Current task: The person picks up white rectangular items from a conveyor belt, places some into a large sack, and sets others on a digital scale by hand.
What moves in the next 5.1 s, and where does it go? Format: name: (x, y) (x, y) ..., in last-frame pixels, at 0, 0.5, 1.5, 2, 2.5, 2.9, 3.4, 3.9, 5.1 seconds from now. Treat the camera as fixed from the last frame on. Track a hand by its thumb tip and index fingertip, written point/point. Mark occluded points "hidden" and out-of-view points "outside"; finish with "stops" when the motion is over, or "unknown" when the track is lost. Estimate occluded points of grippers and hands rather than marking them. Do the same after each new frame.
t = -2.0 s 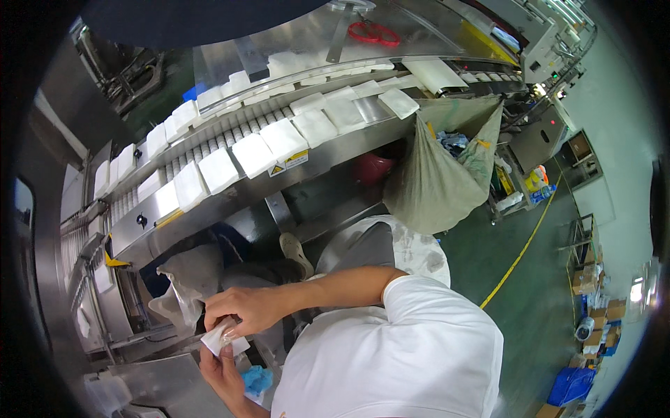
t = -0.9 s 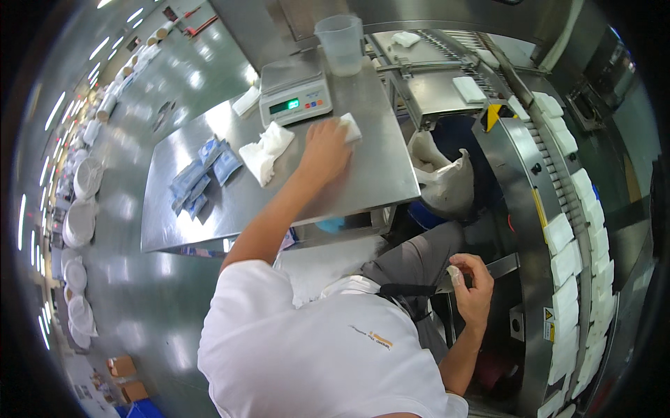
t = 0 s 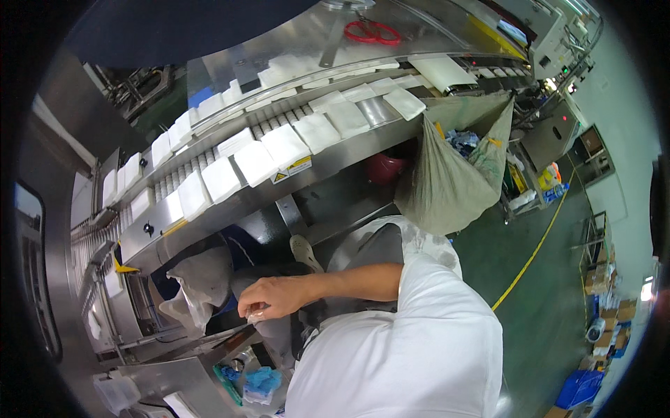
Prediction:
rumpled white wipe stack: (251, 404) (309, 274) (206, 398) outside stops
folded white wipe stack: (404, 103) (404, 103) (400, 103) (338, 153) (243, 294) (249, 269) (299, 233) (400, 99) (384, 123)
folded white wipe stack: (348, 118) (348, 118) (348, 118) (348, 118) (348, 118) (348, 118) (348, 118) (348, 118) (350, 137)
left hand: (181, 411)/(167, 413) (304, 278)/(293, 256) (203, 403)/(186, 392) outside (271, 337)/(213, 274) (271, 266)/(253, 248) (302, 244)/(274, 216) (320, 253)/(306, 231) (327, 266)/(309, 237)
right hand: (258, 321)/(249, 314) (307, 268)/(300, 247) (402, 109)/(413, 113) (358, 142)/(356, 124) (276, 281)/(251, 263) (284, 251)/(275, 226) (332, 207)/(323, 193) (406, 95)/(408, 94) (363, 151)/(349, 129)

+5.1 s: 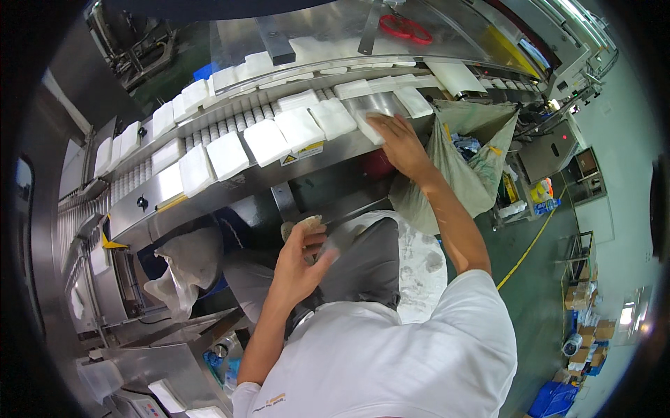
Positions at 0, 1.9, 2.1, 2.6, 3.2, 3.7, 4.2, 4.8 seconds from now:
folded white wipe stack: (371, 126) (129, 416) outside outside outside outside (282, 349) (418, 126)
left hand: (335, 253)/(319, 222) outside outside/(128, 417) (130, 356)/(114, 348) outside outside (266, 340)/(232, 310) (361, 198)/(349, 153)
right hand: (380, 142)/(370, 119) (276, 295)/(268, 283) (268, 305)/(265, 289) (268, 292)/(267, 278) (314, 286)/(305, 279) (305, 305)/(297, 293) (303, 273)/(248, 295) (417, 132)/(414, 131)

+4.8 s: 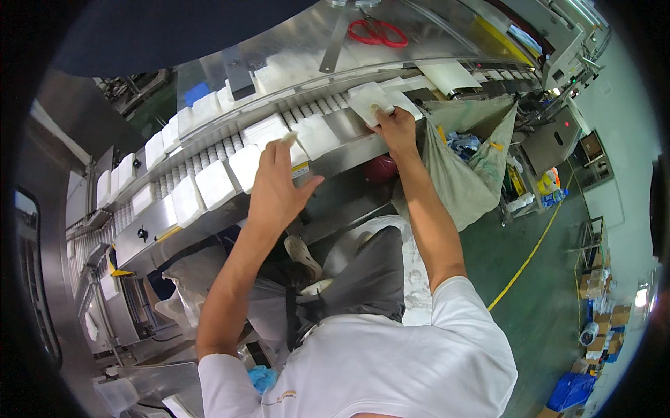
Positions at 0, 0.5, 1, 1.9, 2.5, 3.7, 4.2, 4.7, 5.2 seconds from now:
folded white wipe stack: (371, 103) (410, 113) stops
folded white wipe stack: (315, 136) (315, 136) (337, 165) (260, 276) outside outside (120, 390) (282, 236) (260, 108)
left hand: (315, 177)/(293, 137) (316, 235)/(293, 204) (326, 252)/(295, 216) (260, 280)/(244, 268) outside outside (119, 397)/(102, 400) (280, 235)/(256, 202) (239, 101)/(214, 110)
right hand: (375, 110)/(373, 110) (333, 162)/(329, 121) (350, 182)/(338, 153) (281, 274)/(271, 256) (285, 296)/(276, 291) (302, 279)/(292, 274) (254, 252)/(249, 248) (303, 241)/(293, 222) (277, 104)/(274, 107)

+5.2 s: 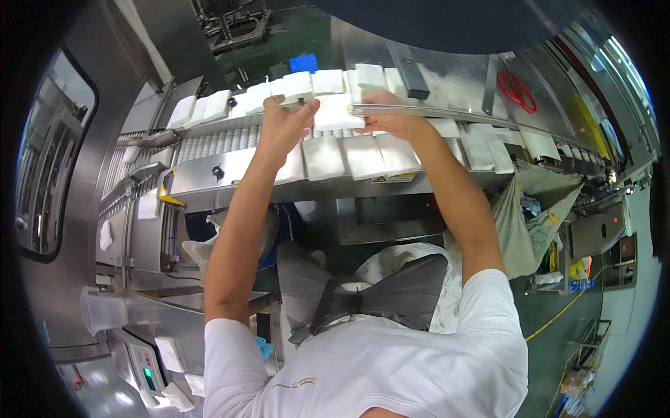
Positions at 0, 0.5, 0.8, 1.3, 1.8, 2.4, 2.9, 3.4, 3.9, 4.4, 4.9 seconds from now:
folded white wipe stack: (338, 113) (211, 150) hidden hidden hidden hidden hidden hidden hidden hidden hidden
folded white wipe stack: hidden hidden hidden (308, 114) (244, 204) (258, 251) (269, 249) (283, 236) (289, 225) (352, 121) (322, 130)
folded white wipe stack: hidden hidden hidden hidden hidden (243, 147) (343, 126) (264, 140) hidden hidden hidden
left hand: (321, 101)/(290, 101) (309, 198)/(290, 178) (284, 232)/(269, 214) (280, 204)/(263, 184) (249, 200)/(235, 190) (251, 252)/(237, 236) (263, 251)/(247, 232) (276, 236)/(262, 215) (283, 224)/(268, 201) (292, 226)/(271, 202) (310, 272)/(290, 241)
right hand: (352, 112)/(348, 113) (323, 119)/(330, 116) (290, 127)/(309, 121) (315, 98)/(330, 101) (266, 135)/(270, 139) (251, 138)/(260, 134) (342, 110)/(346, 115) (363, 128)/(369, 130) (300, 221)/(295, 204) (356, 110)/(356, 112) (389, 149)/(399, 135)

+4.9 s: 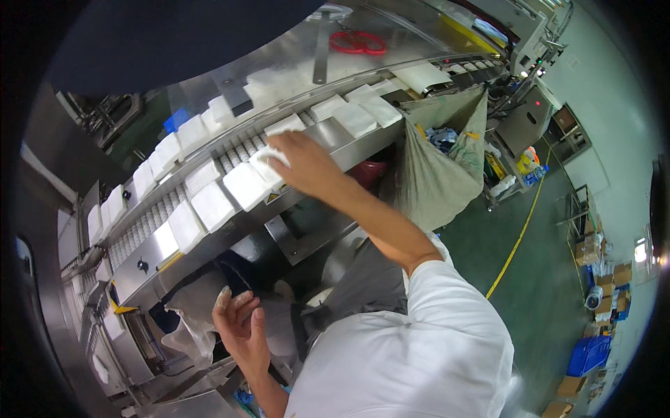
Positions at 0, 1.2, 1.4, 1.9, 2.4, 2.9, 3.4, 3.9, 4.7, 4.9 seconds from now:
folded white wipe stack: hidden hidden hidden hidden hidden (94, 281) (140, 240) (286, 203) (347, 244) (330, 238)
left hand: (260, 310)/(228, 292) (269, 378)/(241, 363) (279, 384)/(251, 371) outside (90, 272)/(83, 278) (87, 268)/(90, 274) (135, 235)/(128, 222) (266, 207)/(250, 171) (334, 239)/(324, 222) (323, 239)/(302, 221)
right hand: (270, 161)/(274, 143) (259, 291)/(254, 280) (264, 291)/(253, 286) (256, 288)/(250, 283) (194, 288)/(175, 283) (161, 289)/(146, 282) (153, 286)/(140, 238) (296, 226)/(298, 187) (361, 236)/(356, 221) (346, 220)/(336, 214)

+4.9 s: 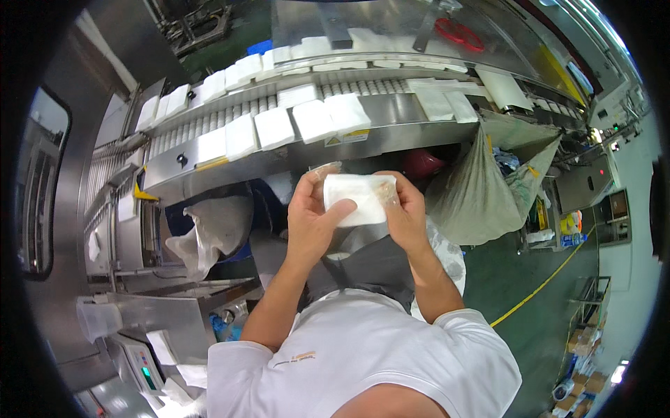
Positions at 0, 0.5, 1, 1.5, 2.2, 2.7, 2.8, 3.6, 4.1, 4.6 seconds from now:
folded white wipe stack: (359, 199) (345, 222) (345, 203) (342, 206) (342, 214) (358, 149) (363, 144) (309, 94) (234, 123) hidden
left hand: (351, 195)/(339, 172) (333, 215)/(330, 197) (344, 203)/(328, 182) (348, 200)/(336, 180) (334, 214)/(308, 183) (288, 236)/(276, 212) (294, 248)/(281, 224) (279, 274)/(274, 270) (272, 277)/(270, 274) (265, 274)/(264, 272)
right hand: (380, 188)/(373, 180) (363, 207)/(364, 198) (366, 197)/(368, 184) (373, 199)/(372, 187) (366, 205)/(363, 193) (371, 141)/(366, 136) (374, 139)/(370, 133) (326, 83)/(333, 89) (328, 128)/(328, 112) (341, 139)/(341, 124)

